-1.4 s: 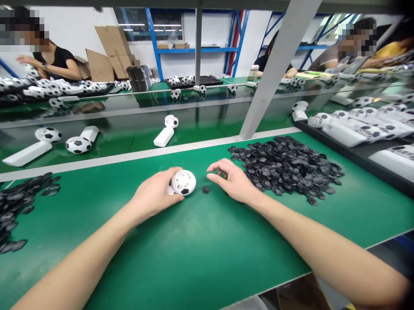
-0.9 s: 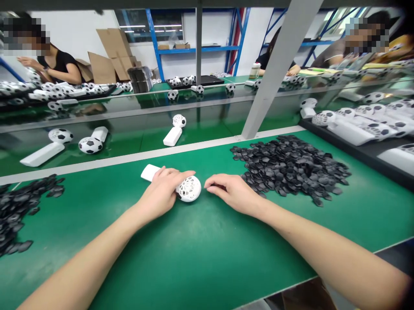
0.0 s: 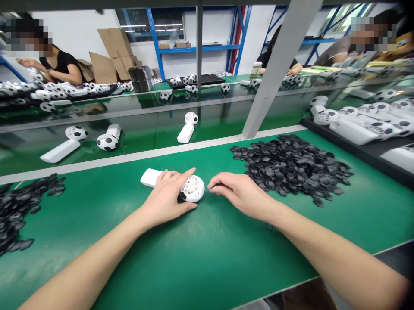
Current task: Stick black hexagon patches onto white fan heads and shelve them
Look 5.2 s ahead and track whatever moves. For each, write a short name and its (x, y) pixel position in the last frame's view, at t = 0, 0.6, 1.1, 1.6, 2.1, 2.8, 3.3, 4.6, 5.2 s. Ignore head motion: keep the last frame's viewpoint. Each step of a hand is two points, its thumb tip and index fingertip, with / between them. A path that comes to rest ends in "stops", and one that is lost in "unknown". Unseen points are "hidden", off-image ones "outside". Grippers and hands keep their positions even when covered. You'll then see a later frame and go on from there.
white soccer-ball handheld fan: (184, 186) (185, 187) (182, 188) (187, 186) (190, 187) (190, 184) (193, 189) (200, 184) (196, 188)
black hexagon patch: (210, 189) (198, 197) (197, 200) hidden hidden hidden hidden hidden hidden
left hand: (196, 204)/(196, 171) (201, 201)/(197, 175) (201, 206)/(199, 178) (200, 210)/(206, 182) (194, 212)/(207, 184) (202, 204)/(204, 185) (207, 212)/(207, 196) (187, 206)/(198, 182) (188, 206)/(201, 186)
right hand: (215, 188)/(208, 191) (202, 197)/(203, 193) (234, 173)/(236, 172) (243, 172)/(236, 175) (217, 185)/(211, 188) (201, 203)/(204, 188) (237, 159)/(233, 159) (234, 173)/(233, 172) (206, 199)/(199, 203)

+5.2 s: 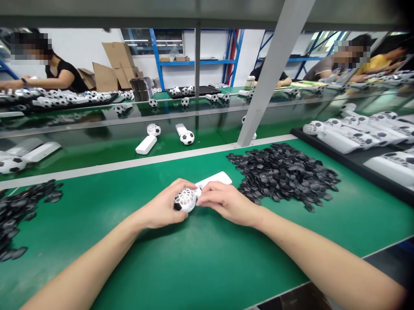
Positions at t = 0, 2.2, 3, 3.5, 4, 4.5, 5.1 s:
white soccer-ball handheld fan: (194, 195) (159, 140) stops
white soccer-ball handheld fan: hidden (36, 147) (102, 187) (160, 223) (197, 194) (200, 194) (187, 196)
black hexagon patch: hidden hidden hidden (210, 182) (206, 199) (202, 202) (190, 204)
left hand: (186, 211)/(199, 192) (43, 145)/(33, 142) unknown

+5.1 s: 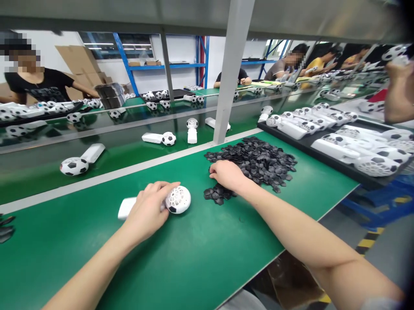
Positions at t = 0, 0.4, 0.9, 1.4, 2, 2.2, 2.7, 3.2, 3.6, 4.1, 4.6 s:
white soccer-ball handheld fan: (168, 201) (167, 198) (165, 198) (167, 199) (173, 200) (173, 195) (175, 193) (174, 191) (174, 192) (176, 191) (178, 191)
black hexagon patch: hidden (194, 182) (177, 205) (177, 211) hidden hidden hidden hidden hidden hidden hidden
left hand: (164, 206)/(179, 185) (163, 210)/(179, 185) (186, 213)/(179, 187) (185, 215)/(181, 190) (186, 225)/(187, 198) (175, 222)/(185, 193) (186, 217)/(184, 190) (186, 213)/(184, 190) (184, 212)/(185, 192) (185, 212)/(180, 192) (171, 213)/(177, 189)
right hand: (212, 176)/(213, 175) (198, 182)/(194, 183) (179, 205)/(175, 204) (184, 189)/(181, 179) (215, 167)/(212, 167) (212, 166)/(207, 165) (184, 206)/(182, 208) (184, 209)/(188, 206) (180, 207)/(187, 202) (211, 171)/(208, 172) (183, 202)/(180, 206)

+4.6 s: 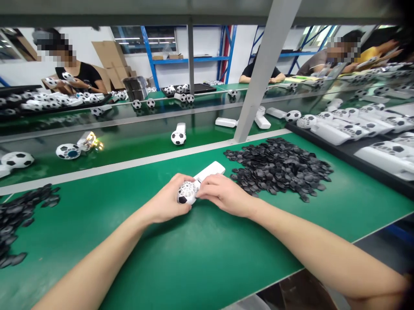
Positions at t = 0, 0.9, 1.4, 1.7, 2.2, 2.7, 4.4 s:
white soccer-ball handheld fan: (197, 185) (197, 182) (197, 185) (197, 186) (197, 187) (194, 187) (176, 134)
white soccer-ball fan with lights: (76, 147) (76, 147) (76, 147) (76, 147) (76, 147) (76, 147) (146, 129)
left hand: (188, 205)/(195, 183) (190, 195)/(192, 180) (189, 200)/(195, 184) (190, 201)/(195, 184) (195, 203)/(195, 185) (191, 201)/(196, 186) (151, 130)/(146, 126)
right hand: (202, 196)/(198, 200) (209, 202)/(208, 200) (207, 197)/(200, 199) (207, 190)/(203, 194) (197, 197)/(196, 201) (194, 197)/(197, 197) (239, 175)/(229, 177)

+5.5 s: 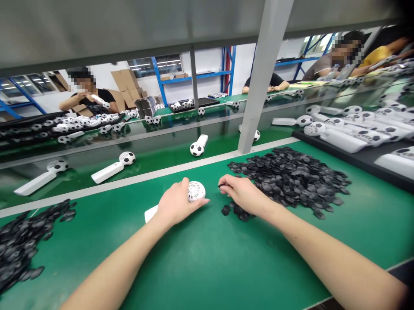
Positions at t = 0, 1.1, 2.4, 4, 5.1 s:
white soccer-ball fan with lights: (188, 195) (200, 207) (193, 200) (201, 196) (187, 196)
black hexagon patch: (219, 186) (206, 215) hidden hidden hidden
left hand: (205, 199)/(189, 189) (207, 217)/(207, 191) (216, 222)/(204, 194) (201, 208)/(203, 191) (212, 223)/(211, 198)
right hand: (223, 186)/(218, 189) (221, 186)/(222, 182) (205, 211)/(200, 191) (216, 185)/(215, 185) (204, 213)/(211, 211)

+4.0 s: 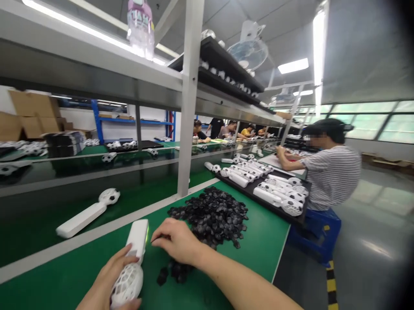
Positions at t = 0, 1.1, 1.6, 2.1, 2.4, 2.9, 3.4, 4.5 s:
white soccer-ball fan with lights: (131, 267) (132, 263) (135, 267) (136, 260) (133, 263) (132, 272) (135, 269) (124, 262)
left hand: (132, 288)/(138, 257) (144, 308)/(146, 264) (146, 306)/(147, 262) (138, 303)/(146, 263) (130, 309)/(140, 262) outside/(139, 267) (131, 300)/(137, 274) (102, 249)/(115, 255)
right hand: (154, 242)/(152, 243) (133, 295)/(143, 287) (183, 223)/(183, 223) (183, 229)/(183, 231) (176, 225)/(170, 224) (143, 279)/(140, 282) (134, 289)/(135, 290) (148, 258)/(149, 238)

